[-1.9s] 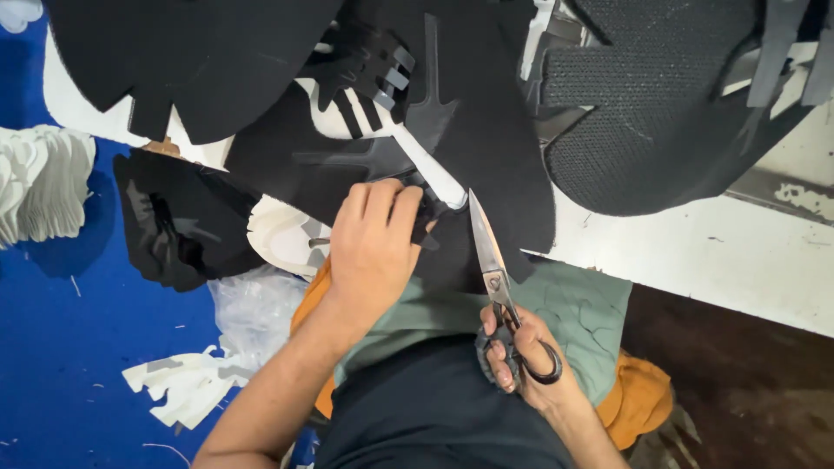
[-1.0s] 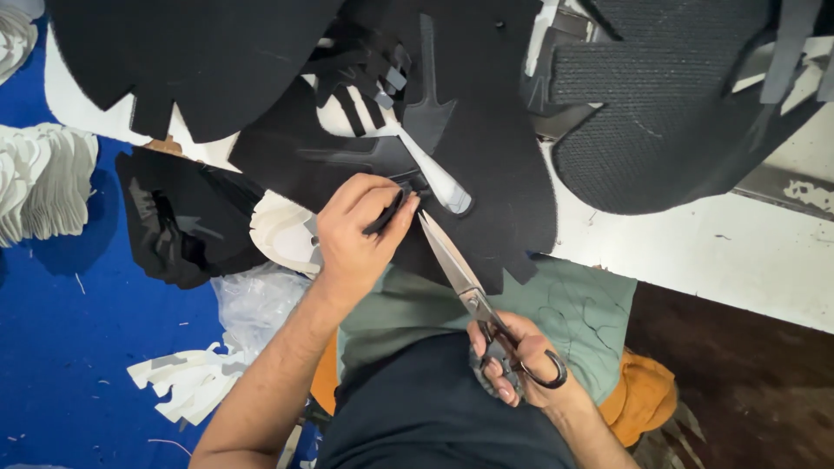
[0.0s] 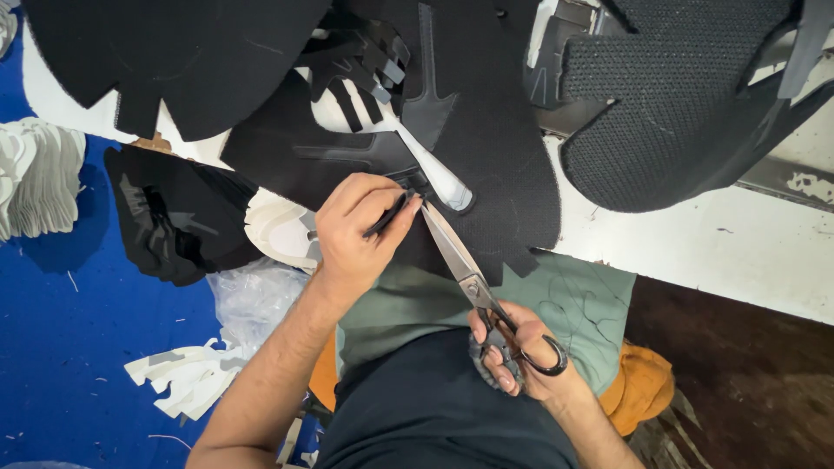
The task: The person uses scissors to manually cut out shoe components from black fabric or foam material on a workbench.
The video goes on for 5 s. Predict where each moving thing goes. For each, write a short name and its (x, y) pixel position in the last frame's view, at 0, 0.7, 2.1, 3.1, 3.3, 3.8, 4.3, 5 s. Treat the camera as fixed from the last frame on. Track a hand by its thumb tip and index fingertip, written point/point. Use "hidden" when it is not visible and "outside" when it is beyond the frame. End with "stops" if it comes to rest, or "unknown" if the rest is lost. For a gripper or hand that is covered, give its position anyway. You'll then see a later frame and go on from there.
large metal scissors: (474, 289) (473, 291) (510, 273) (499, 285) (473, 301) (462, 293) (457, 294) (512, 272)
left hand: (415, 200)/(397, 198) (421, 211)/(410, 203) (442, 231)/(414, 184) (382, 204)/(380, 194) (381, 205)/(382, 195) (385, 210)/(385, 201) (380, 207)/(383, 202) (434, 208)/(409, 179)
right hand: (543, 329)/(482, 336) (531, 333)/(485, 340) (502, 312)/(495, 313) (530, 335)/(492, 327) (538, 353)/(478, 349) (518, 335)/(469, 339) (496, 341)/(473, 339) (530, 322)/(500, 311)

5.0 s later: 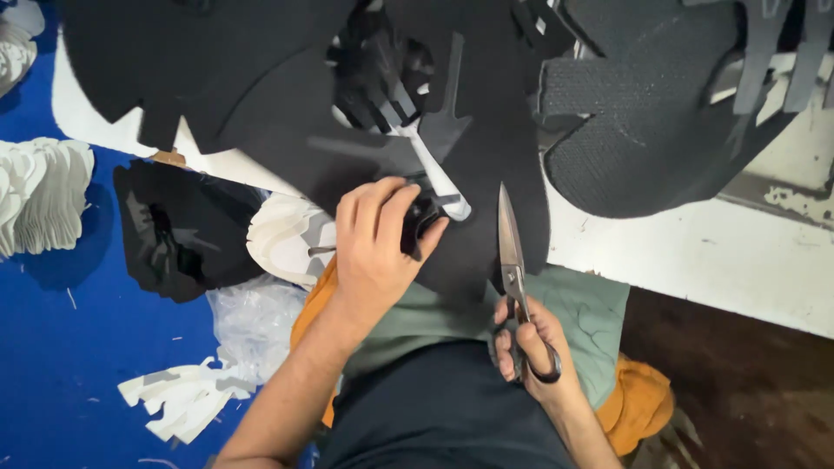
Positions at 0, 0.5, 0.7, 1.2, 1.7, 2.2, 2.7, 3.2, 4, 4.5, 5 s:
large metal scissors: (512, 279) (519, 274) (500, 295) (469, 298) (467, 295) (462, 298) (504, 314) (510, 285) (475, 301) (469, 293) (459, 290)
left hand: (436, 215)/(412, 187) (395, 203)/(388, 202) (392, 201)/(387, 200) (398, 204)/(393, 198) (406, 212)/(399, 211) (411, 222)/(407, 219) (411, 207)/(402, 202) (407, 192)/(393, 186) (402, 205)/(393, 200) (405, 208)/(396, 203) (408, 219)/(402, 213)
right hand: (530, 328)/(501, 318) (547, 320)/(507, 311) (557, 353)/(495, 340) (524, 341)/(474, 342) (519, 336)/(472, 339) (514, 344)/(472, 345) (547, 376)/(501, 361) (546, 329)/(501, 328) (540, 341)/(478, 352) (529, 327)/(471, 340) (525, 327)/(469, 343)

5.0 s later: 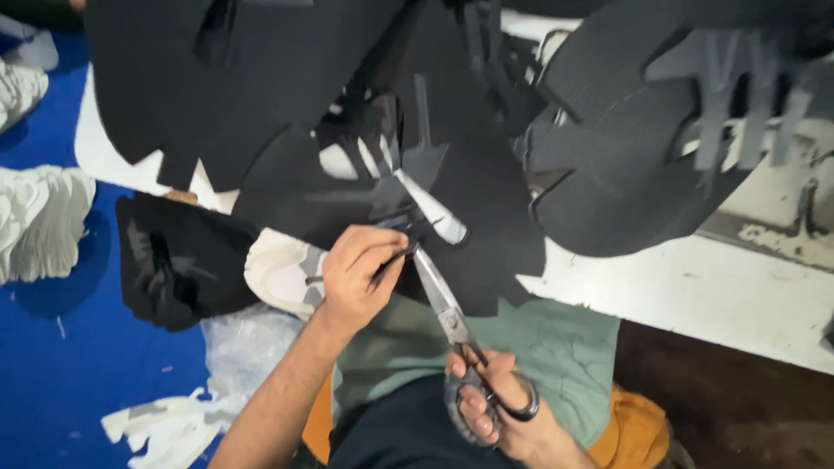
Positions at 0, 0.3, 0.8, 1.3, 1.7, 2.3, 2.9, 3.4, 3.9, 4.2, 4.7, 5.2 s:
large metal scissors: (451, 322) (448, 327) (499, 327) (635, 281) (642, 293) (494, 322) (483, 336) (476, 327) (476, 328) (475, 329) stops
black shoe upper with grey straps: (407, 206) (409, 210) (410, 207) (404, 205) (409, 208) (427, 208) stops
left hand: (403, 254)/(397, 249) (403, 257)/(397, 252) (411, 254)/(403, 245) (398, 267)/(409, 225) (402, 262)/(410, 231) (423, 239)/(413, 232) (422, 237)/(414, 233) (421, 237)/(413, 236) (424, 239)/(416, 236) (424, 238)/(416, 235) (423, 263)/(424, 249) (424, 275)/(427, 253)
right hand: (513, 358)/(460, 373) (511, 361)/(452, 378) (537, 388)/(490, 377) (648, 329)/(686, 296) (647, 334)/(675, 326) (505, 373)/(491, 375) (541, 385)/(486, 386) (522, 371)/(479, 374) (523, 372)/(481, 379) (525, 372)/(485, 384) (524, 373)/(478, 368) (508, 377)/(474, 381)

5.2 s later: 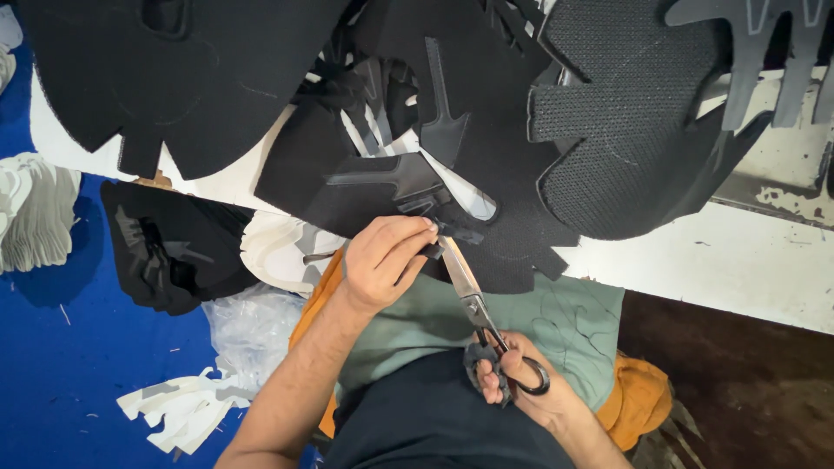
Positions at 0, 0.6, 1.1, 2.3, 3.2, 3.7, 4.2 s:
large metal scissors: (474, 307) (468, 303) (503, 313) (515, 307) (480, 305) (467, 308) (477, 311)
left hand: (427, 254)/(428, 231) (426, 246)/(427, 228) (422, 226)/(422, 223) (414, 214)/(405, 208) (417, 216)/(408, 211) (412, 258)/(419, 230) (428, 229)/(419, 220)
right hand: (516, 354)/(481, 357) (484, 359)/(476, 359) (530, 374)/(507, 382) (517, 360)/(511, 363) (539, 346)/(478, 339) (514, 354)/(462, 349) (523, 356)/(474, 354)

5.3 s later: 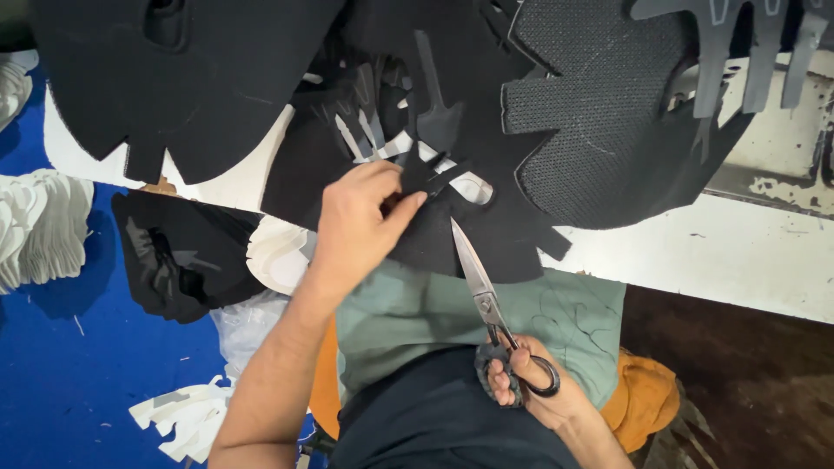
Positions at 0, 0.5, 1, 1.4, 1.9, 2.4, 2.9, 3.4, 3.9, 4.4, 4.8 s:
large metal scissors: (487, 306) (480, 302) (475, 293) (455, 288) (466, 291) (472, 295) (469, 282) (465, 280) (479, 280) stops
left hand: (418, 195)/(400, 191) (423, 194)/(397, 196) (424, 195)/(399, 199) (425, 200)/(413, 199) (421, 190)/(405, 191) (421, 186)/(410, 178) (421, 186)/(415, 173) (422, 186)/(415, 174) (439, 195)/(422, 175) (434, 190)/(431, 173) (435, 195)/(428, 171)
right hand: (526, 350)/(489, 350) (540, 340)/(472, 347) (534, 324)/(467, 346) (498, 333)/(452, 351) (495, 334)/(475, 355) (503, 342)/(474, 354) (520, 319)/(462, 326) (504, 323)/(462, 325) (516, 323)/(474, 322) stops

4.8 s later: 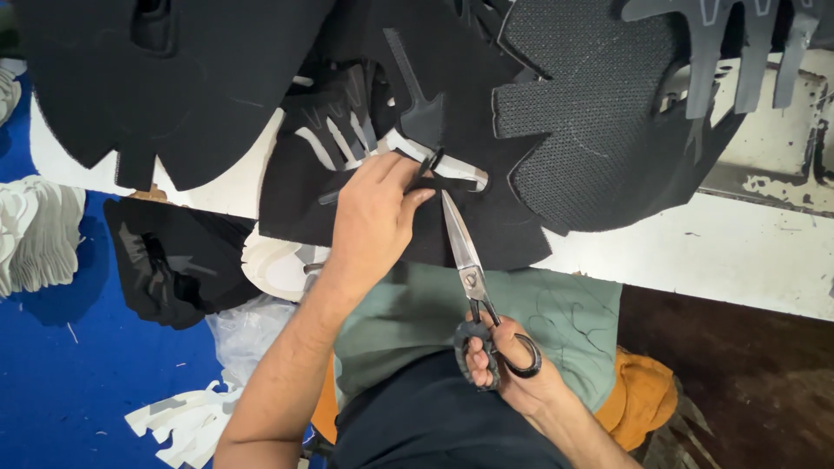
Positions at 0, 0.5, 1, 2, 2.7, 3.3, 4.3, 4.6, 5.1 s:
large metal scissors: (472, 281) (476, 284) (471, 284) (482, 294) (482, 288) (483, 285) (487, 304) (480, 303) (478, 297)
black shoe upper with grey straps: (407, 164) (405, 163) (405, 164) (431, 182) (434, 189) (430, 180) stops
left hand: (429, 195)/(421, 171) (418, 187)/(414, 169) (418, 187)/(412, 171) (430, 214)/(438, 203) (428, 216)/(444, 200) (433, 212)/(429, 196) (428, 193)/(409, 189) (431, 195)/(414, 191) (432, 200)/(415, 194)
right hand: (512, 324)/(468, 323) (517, 329)/(471, 332) (525, 328)/(476, 341) (500, 325)/(475, 336) (531, 337)/(480, 349) (521, 326)/(478, 328) (539, 345)/(478, 344) (533, 346)/(474, 345) (525, 341)/(487, 358)

